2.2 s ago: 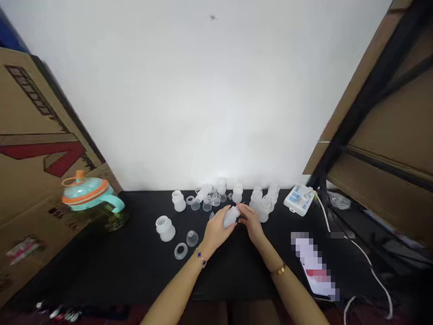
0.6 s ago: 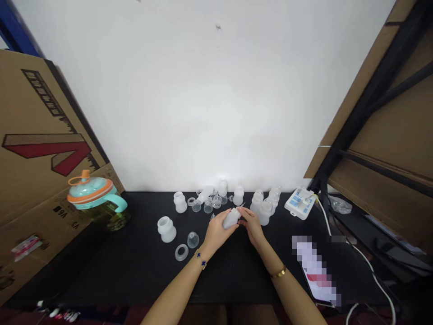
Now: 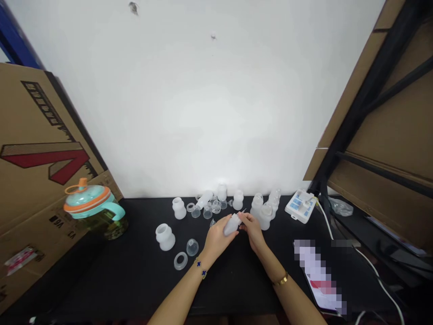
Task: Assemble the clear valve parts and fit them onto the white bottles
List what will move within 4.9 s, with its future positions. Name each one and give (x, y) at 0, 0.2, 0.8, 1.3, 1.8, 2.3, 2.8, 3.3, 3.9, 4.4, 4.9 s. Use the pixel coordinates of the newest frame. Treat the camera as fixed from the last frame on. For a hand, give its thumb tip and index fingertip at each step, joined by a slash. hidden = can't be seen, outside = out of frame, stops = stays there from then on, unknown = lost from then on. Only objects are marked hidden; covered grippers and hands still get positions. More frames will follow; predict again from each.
right hand: (239, 213)/(238, 220) (239, 213)/(239, 220) (238, 213)/(240, 222) (238, 213)/(241, 224) (238, 213)/(241, 224) (238, 212)/(241, 224) (239, 215)/(245, 226) (240, 215)/(244, 226) (239, 214)/(244, 227) (235, 216)/(242, 231) (236, 217)/(244, 231)

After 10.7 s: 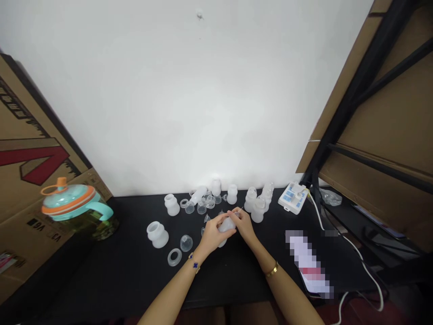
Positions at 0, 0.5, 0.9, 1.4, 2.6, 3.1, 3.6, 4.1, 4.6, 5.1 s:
white translucent bottle: (226, 226) (227, 225) (226, 225) (226, 225) (224, 220) (224, 221) (225, 222) (225, 221) (225, 222) (219, 217)
left hand: (235, 231)/(232, 215) (236, 229)/(233, 216) (236, 230)/(234, 220) (235, 230)/(233, 218) (231, 221)/(229, 213) (233, 223)/(229, 215) (233, 224)/(229, 217) (233, 224)/(229, 216) (234, 225)/(229, 216) (222, 213)/(220, 211)
right hand: (229, 211)/(232, 218) (231, 211)/(233, 218) (231, 212)/(232, 217) (230, 212)/(232, 218) (235, 206)/(230, 208) (233, 207)/(231, 211) (233, 208)/(232, 212) (234, 208)/(232, 211) (233, 208)/(233, 212) (230, 210)/(228, 210)

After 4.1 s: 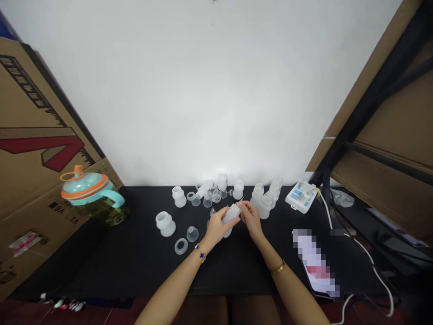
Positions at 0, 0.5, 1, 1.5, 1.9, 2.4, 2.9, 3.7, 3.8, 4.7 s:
white translucent bottle: (231, 216) (231, 216) (224, 211) (224, 208) (230, 207) (233, 205) stops
clear dome-shaped valve part: (192, 234) (192, 234) (192, 234) (192, 234) (192, 234) (192, 234) (192, 234) hidden hidden (207, 208)
left hand: (239, 219)/(235, 211) (239, 220)/(235, 211) (228, 207)/(226, 205) (226, 206)/(224, 201) (227, 207)/(225, 200) (210, 201)/(206, 201) (203, 210)/(190, 217) (208, 215)/(205, 212) (208, 215)/(206, 210) (209, 211)/(206, 204)
right hand: (240, 203)/(238, 206) (240, 203)/(238, 207) (235, 205)/(234, 205) (224, 219)/(224, 210) (228, 214)/(230, 211) (231, 212)/(234, 209) (231, 211)/(234, 209) (231, 211)/(234, 207) (231, 211)/(234, 207) (231, 211)/(236, 203)

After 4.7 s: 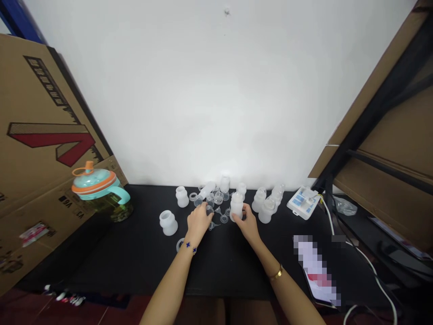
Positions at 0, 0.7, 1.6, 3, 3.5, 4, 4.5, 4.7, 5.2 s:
clear dome-shaped valve part: (210, 209) (214, 203) (219, 206) (208, 199) (211, 198) (214, 200) stops
left hand: (211, 213)/(208, 205) (218, 204)/(213, 197) (221, 208)/(218, 202) (208, 195)/(206, 191) (212, 197)/(208, 191) (215, 198)/(213, 194) (217, 200)/(215, 194) stops

